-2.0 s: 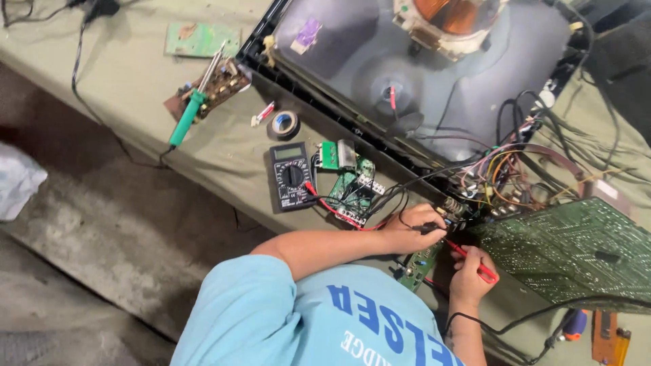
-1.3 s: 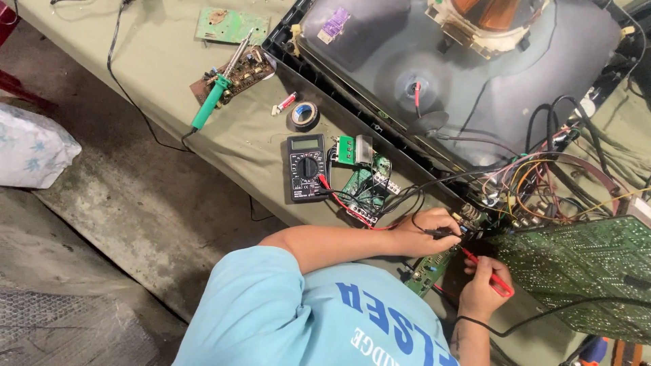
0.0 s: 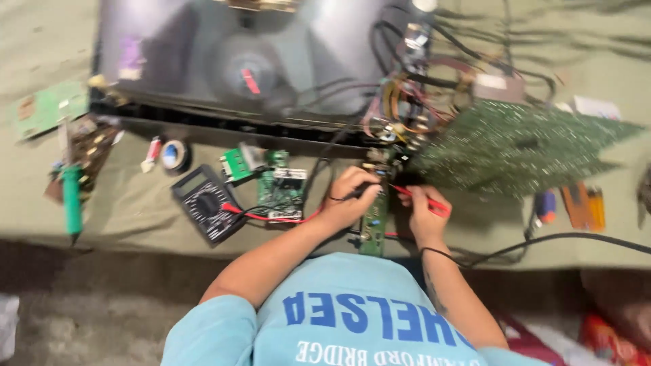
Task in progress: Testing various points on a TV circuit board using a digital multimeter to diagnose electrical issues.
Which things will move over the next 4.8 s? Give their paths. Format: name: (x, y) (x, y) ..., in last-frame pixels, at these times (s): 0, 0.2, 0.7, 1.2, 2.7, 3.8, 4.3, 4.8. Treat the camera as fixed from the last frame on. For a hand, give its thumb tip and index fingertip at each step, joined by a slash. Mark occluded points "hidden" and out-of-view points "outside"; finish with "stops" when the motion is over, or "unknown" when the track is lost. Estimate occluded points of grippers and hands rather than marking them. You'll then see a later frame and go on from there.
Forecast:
red multimeter probe: (422, 200) (421, 200) (426, 203) (424, 211) (416, 202) (409, 209) (416, 201) (409, 199)
right hand: (414, 186)/(407, 191) (413, 188)/(405, 191) (421, 190)/(411, 194) (417, 203)/(410, 193) (398, 201)/(401, 193) (395, 213)/(389, 204) (413, 195)/(397, 193) (397, 191)/(391, 189)

